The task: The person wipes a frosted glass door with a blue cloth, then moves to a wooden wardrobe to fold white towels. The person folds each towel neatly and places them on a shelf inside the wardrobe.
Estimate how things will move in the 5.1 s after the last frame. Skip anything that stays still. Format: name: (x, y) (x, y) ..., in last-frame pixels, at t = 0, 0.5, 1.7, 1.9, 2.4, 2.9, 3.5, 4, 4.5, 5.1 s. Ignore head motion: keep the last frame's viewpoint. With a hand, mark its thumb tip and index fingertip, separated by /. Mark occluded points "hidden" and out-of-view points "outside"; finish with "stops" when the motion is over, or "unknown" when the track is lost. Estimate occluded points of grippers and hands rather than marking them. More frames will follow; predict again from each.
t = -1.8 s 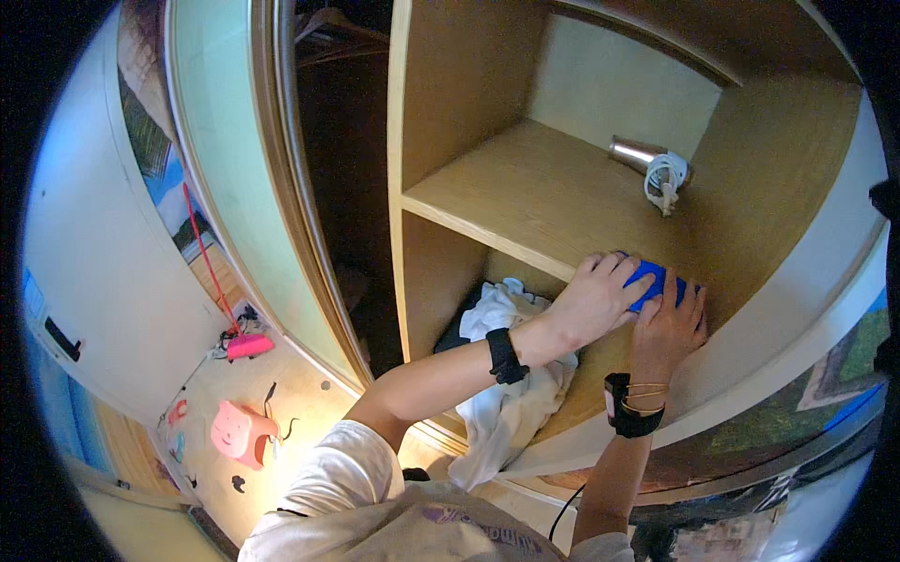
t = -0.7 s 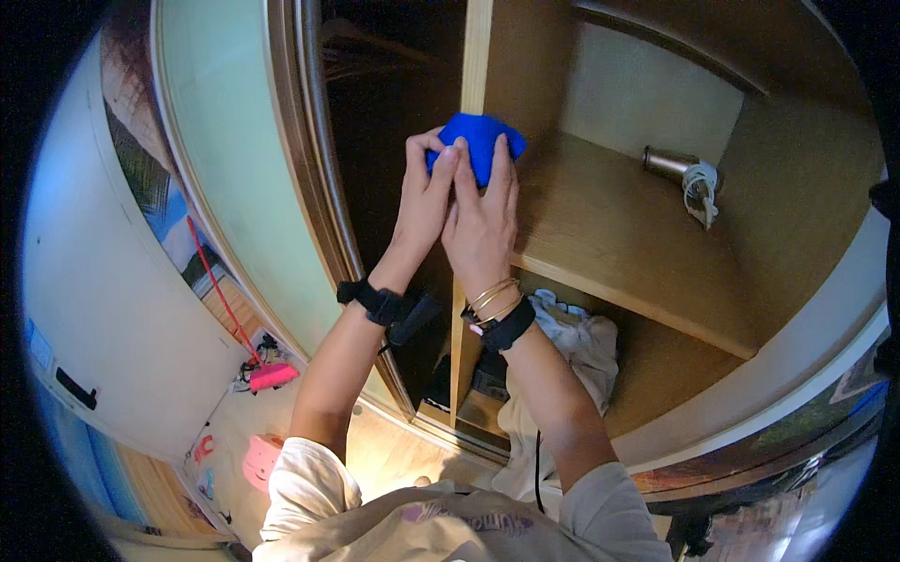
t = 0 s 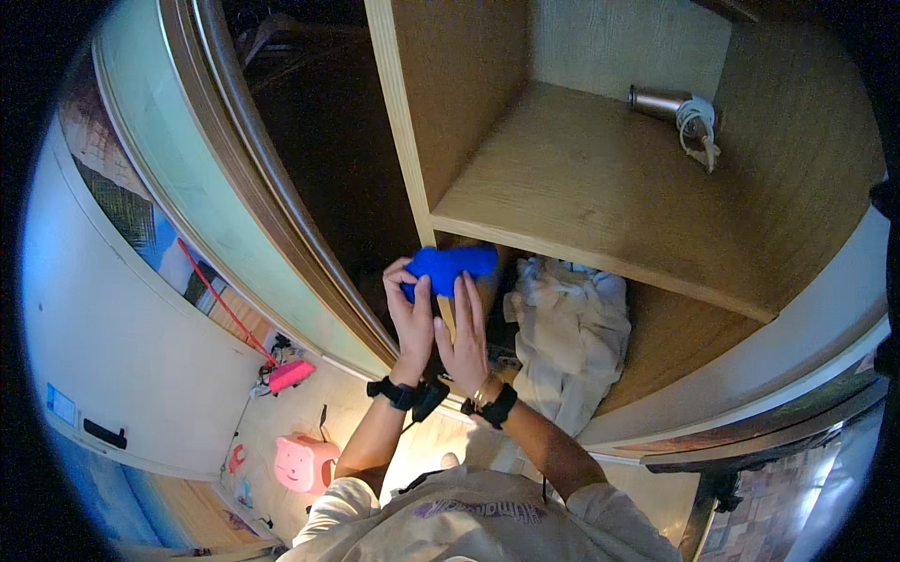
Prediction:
blue cleaning cloth: (447, 267) (432, 250) (449, 293) (466, 361) (506, 415) (500, 424) (491, 395) (487, 378) stops
white hand towel: hidden hidden hidden hidden hidden (555, 330) (555, 330) (555, 330) (559, 337) (549, 403)
left hand: (427, 278)/(415, 278) (431, 265)/(412, 227) (444, 314)/(432, 292) (473, 379)/(452, 359) (511, 416)/(507, 413) (501, 426)/(499, 427) (490, 408)/(480, 408) (499, 401)/(488, 397) (528, 411)/(529, 407) (522, 396)/(545, 399)
right hand: (440, 317)/(463, 276) (438, 264)/(461, 234) (436, 312)/(462, 285) (463, 372)/(472, 363) (517, 416)/(516, 417) (509, 427)/(515, 418) (500, 396)/(506, 387) (522, 407)/(524, 399) (567, 350)/(577, 329) (584, 433)/(593, 419)

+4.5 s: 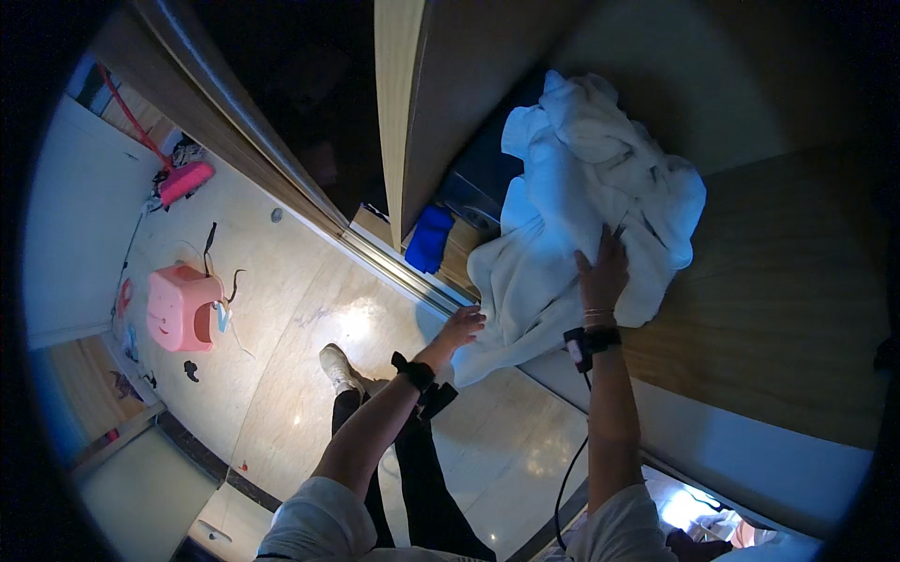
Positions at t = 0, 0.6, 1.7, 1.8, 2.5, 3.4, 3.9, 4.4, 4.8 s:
white hand towel: (577, 225) (546, 360) outside outside outside outside outside outside outside
left hand: (479, 319)/(480, 308) (502, 331)/(530, 334) outside/(272, 548) outside unknown
right hand: (580, 251)/(610, 227) (582, 430)/(600, 407) outside outside outside unknown

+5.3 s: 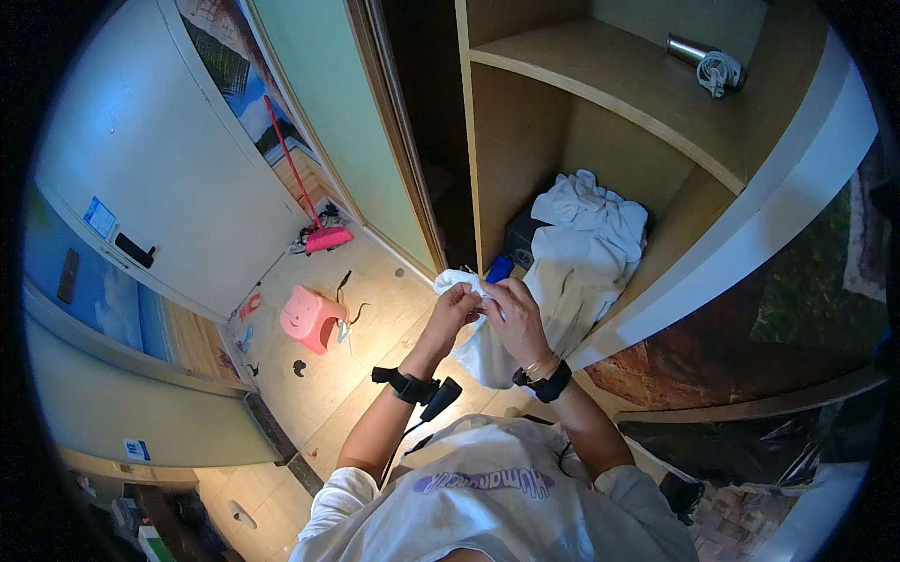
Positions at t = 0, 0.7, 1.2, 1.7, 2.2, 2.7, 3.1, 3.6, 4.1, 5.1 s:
white hand towel: (475, 320) (489, 299) (509, 298) (492, 286) (498, 297) (493, 278) (501, 296) (480, 311) (490, 297) (497, 279)
left hand: (477, 291)/(482, 293) (490, 293)/(491, 277) (457, 298)/(450, 286) (446, 272)/(435, 253) (418, 268)/(425, 264) (467, 304)/(462, 284) (469, 289)/(476, 284) (435, 266)/(453, 269) (450, 276)/(445, 263) (460, 284)/(453, 235)
right hand: (488, 304)/(488, 285) (509, 284)/(508, 266) (550, 270)/(547, 255) (553, 261)/(554, 254) (545, 260)/(545, 256) (543, 245)/(535, 245) (589, 242)/(543, 242) (537, 278)/(515, 283) (532, 284)/(525, 267) (533, 272)/(544, 235)

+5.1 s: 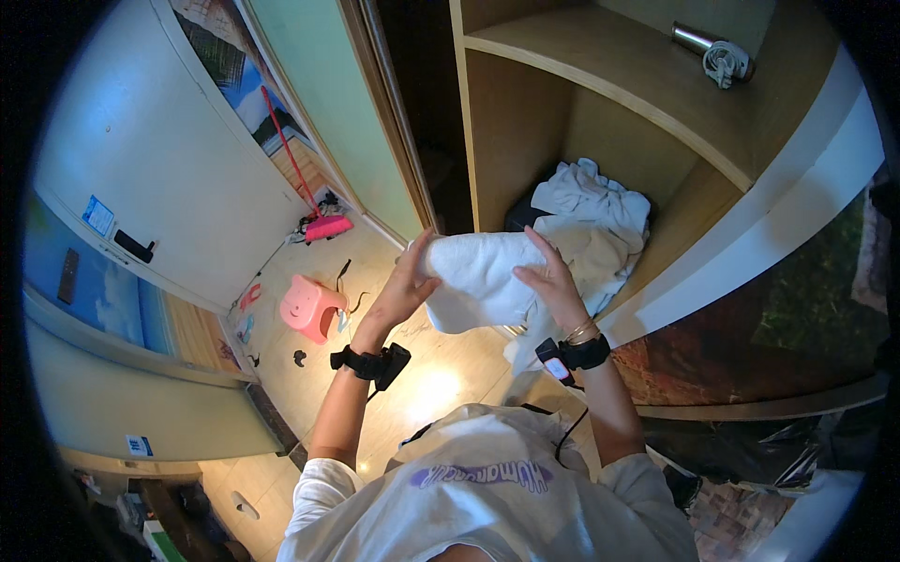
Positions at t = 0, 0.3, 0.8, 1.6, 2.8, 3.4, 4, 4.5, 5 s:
white hand towel: (478, 277) (474, 279) (480, 292) (488, 279) (473, 297) (473, 283) (485, 289) (484, 296) (467, 301)
left hand: (439, 282)/(430, 229) (434, 272)/(432, 240) (422, 246)/(427, 242) (441, 267)/(458, 271) (448, 273)/(452, 264) (470, 273)/(465, 258) (468, 285)/(479, 261) (437, 283)/(430, 267) (414, 298)/(431, 272)
right hand: (517, 270)/(531, 229) (525, 277)/(531, 244) (532, 252)/(529, 247) (564, 245)/(550, 241) (489, 278)/(491, 271) (484, 269)/(492, 267) (503, 278)/(506, 258) (521, 271)/(519, 257) (513, 267)/(503, 260)

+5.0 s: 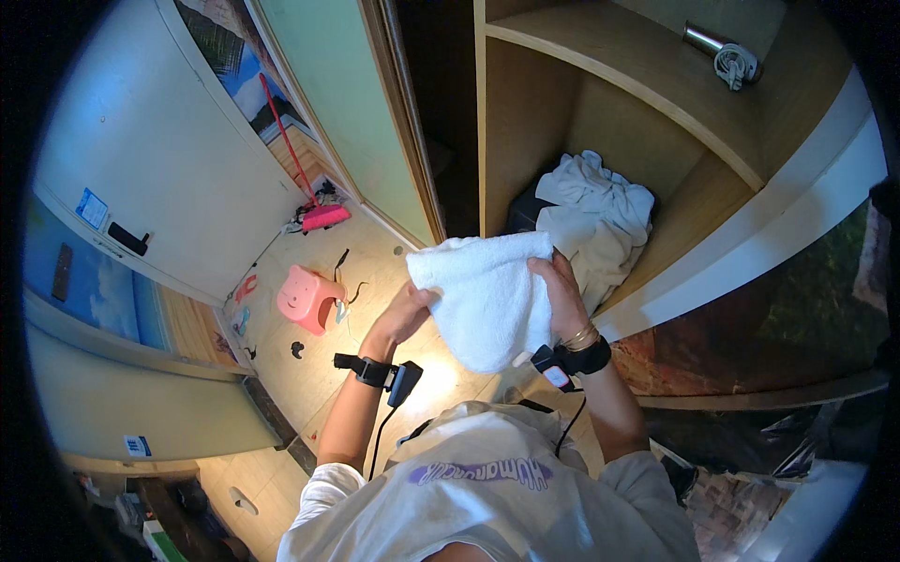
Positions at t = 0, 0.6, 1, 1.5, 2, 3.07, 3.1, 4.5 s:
white hand towel: (485, 295) (453, 296) (435, 297) (542, 145) (607, 48) (614, 46) (614, 47) (607, 45)
left hand: (431, 292)/(445, 264) (412, 278)/(433, 278) (397, 300)/(405, 287) (487, 147)/(488, 128) (565, 39)/(562, 17) (601, 49)/(598, 34) (602, 43)/(596, 33) (558, 27)/(555, 17)
right hand: (533, 261)/(522, 253) (523, 287)/(499, 285) (482, 315)/(473, 303) (607, 170)/(603, 152) (635, 72)/(647, 53) (650, 61)/(662, 43) (650, 63)/(661, 49) (634, 80)/(637, 71)

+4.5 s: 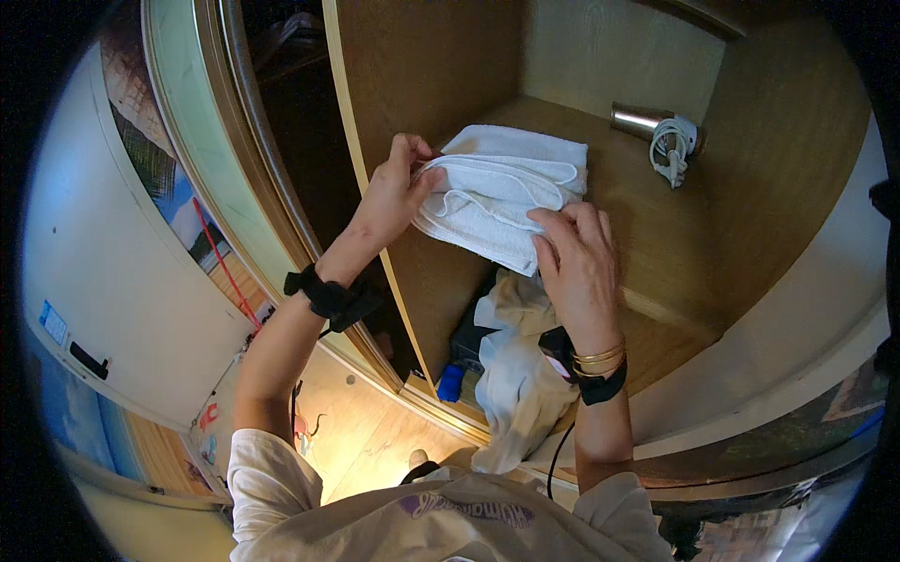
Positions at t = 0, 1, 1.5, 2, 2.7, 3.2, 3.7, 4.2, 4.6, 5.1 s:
white hand towel: (503, 191) (506, 195) (498, 196) (503, 195) (513, 187) (501, 170) (488, 159) (485, 163) stops
white towel: hidden hidden hidden hidden hidden hidden hidden (568, 336) (568, 336) (549, 353)
left hand: (440, 174)/(435, 159) (424, 205)/(429, 192) (416, 219)/(430, 184) (421, 230)/(432, 203) (452, 211)/(482, 180) (435, 217)/(452, 182) (474, 212)/(482, 175) (464, 223)/(470, 172) (491, 360)/(504, 334) (456, 415)/(462, 407)
right hand: (542, 239)/(544, 224) (566, 238)/(568, 228) (525, 265)/(545, 206) (531, 261)/(541, 222) (514, 269)/(529, 215) (488, 244)/(496, 206) (481, 234)/(503, 197) (453, 308)/(450, 282) (521, 371)/(533, 357) (550, 377)/(564, 381)

